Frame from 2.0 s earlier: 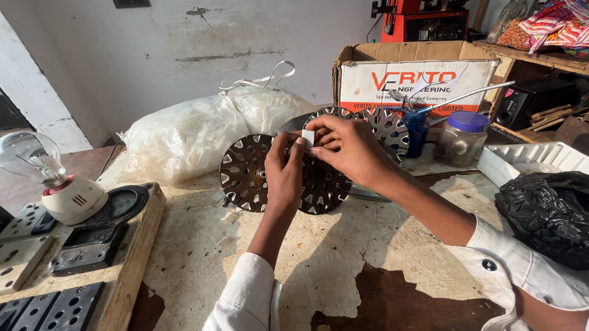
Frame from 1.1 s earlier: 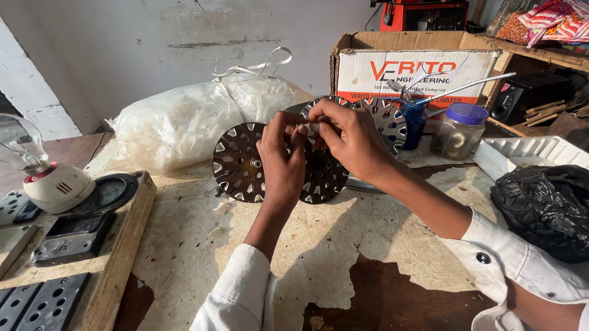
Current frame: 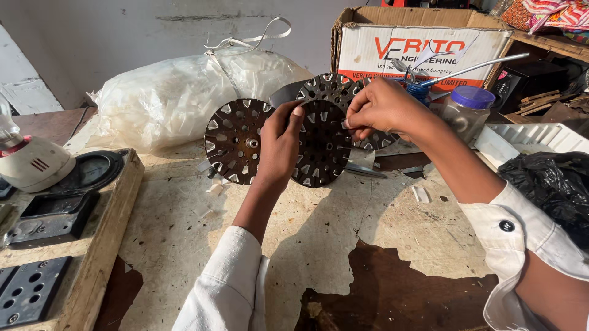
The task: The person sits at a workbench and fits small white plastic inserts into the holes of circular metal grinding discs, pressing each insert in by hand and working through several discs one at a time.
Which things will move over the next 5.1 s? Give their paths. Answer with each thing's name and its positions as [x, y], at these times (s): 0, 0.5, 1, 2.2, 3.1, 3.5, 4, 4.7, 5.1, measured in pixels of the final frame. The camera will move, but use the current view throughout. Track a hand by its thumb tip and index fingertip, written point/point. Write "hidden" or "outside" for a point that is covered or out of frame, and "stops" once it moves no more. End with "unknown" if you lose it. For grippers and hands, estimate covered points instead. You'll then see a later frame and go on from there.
dark slotted metal disc: [315, 144] [321, 143] [321, 144] [311, 147] [316, 147] [306, 151] [306, 155] stops
small white plastic insert: [347, 123] [328, 114] [332, 113] hidden hidden hidden hidden hidden hidden
small white plastic insert: [421, 194] [421, 194] [421, 194] [421, 194] [421, 194] [421, 194] [421, 194] [380, 156] [359, 136]
left hand: [301, 107]/[304, 102] [292, 119]/[296, 120] [296, 110]/[302, 108] [319, 120]/[297, 109] [310, 108]/[295, 114] [275, 99]/[275, 128] [272, 103]/[271, 134] [266, 104]/[272, 132] [265, 102]/[272, 102]
right hand: [348, 124]/[349, 125] [326, 110]/[326, 115] [331, 111]/[333, 114] [321, 141]/[308, 105] [351, 147]/[335, 92] [404, 207]/[414, 183] [365, 178]/[356, 158] [392, 182]/[404, 179] [358, 130]/[355, 123]

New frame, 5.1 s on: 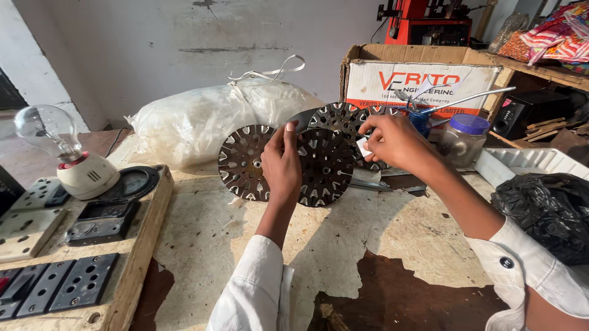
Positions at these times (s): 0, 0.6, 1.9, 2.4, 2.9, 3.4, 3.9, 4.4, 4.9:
small white plastic insert: [364, 146] [311, 120] [303, 117] [301, 128] [337, 124] [343, 137] [343, 137] [345, 136] hidden
left hand: [289, 123]/[293, 123] [308, 128]/[302, 126] [299, 128]/[298, 121] [302, 127]/[298, 128] [300, 129]/[311, 121] [300, 132]/[317, 131] [298, 134]/[315, 133] [324, 133]/[306, 137] [330, 146]/[304, 133]
right hand: [365, 147]/[363, 142] [310, 124]/[305, 115] [308, 130]/[299, 113] [311, 139]/[303, 122] [334, 129]/[335, 125] [333, 139]/[334, 140] [327, 141]/[335, 142] [329, 171]/[328, 140] [325, 170]/[324, 141]

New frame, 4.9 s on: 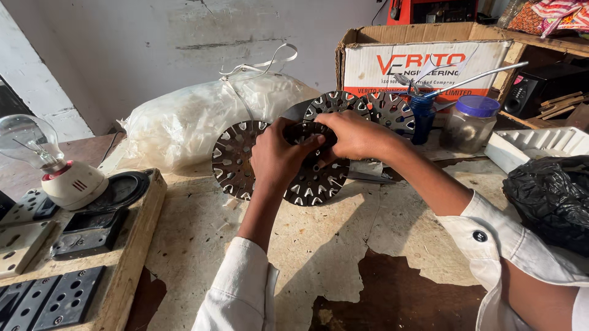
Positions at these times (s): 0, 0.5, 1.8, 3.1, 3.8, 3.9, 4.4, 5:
dark slotted metal disc: [313, 165] [311, 165] [295, 170] [310, 159] stops
small white plastic insert: [230, 203] [230, 203] [230, 203] [230, 203] [238, 206] [242, 186] [290, 106] [291, 114]
left hand: [323, 139]/[295, 127] [313, 140]/[293, 130] [277, 112]/[280, 120] [222, 127]/[225, 127] [173, 114]/[183, 108] [166, 110]/[179, 104] [280, 107]/[285, 113] [286, 112]/[284, 109]
right hand: [320, 166]/[318, 133] [320, 166]/[315, 133] [309, 150]/[295, 133] [298, 151]/[265, 144] [244, 213]/[236, 209] [245, 184]/[243, 173] [300, 110]/[298, 103] [295, 126]/[282, 101]

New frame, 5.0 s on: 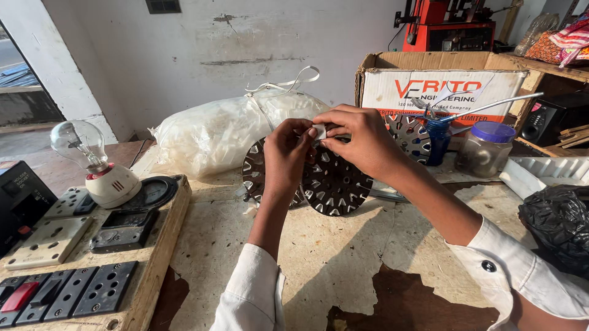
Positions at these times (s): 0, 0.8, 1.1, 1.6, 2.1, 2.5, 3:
small white plastic insert: [318, 131] [347, 126] [330, 145] stops
left hand: [314, 130]/[312, 127] [322, 140]/[324, 140] [317, 139]/[324, 146] [313, 137]/[324, 139] [318, 139]/[322, 153] [320, 140]/[322, 151] [324, 140]/[326, 146]
right hand: [323, 142]/[313, 120] [347, 124]/[352, 124] [330, 145]/[334, 141] [330, 142]/[332, 139] [334, 142]/[337, 138] stops

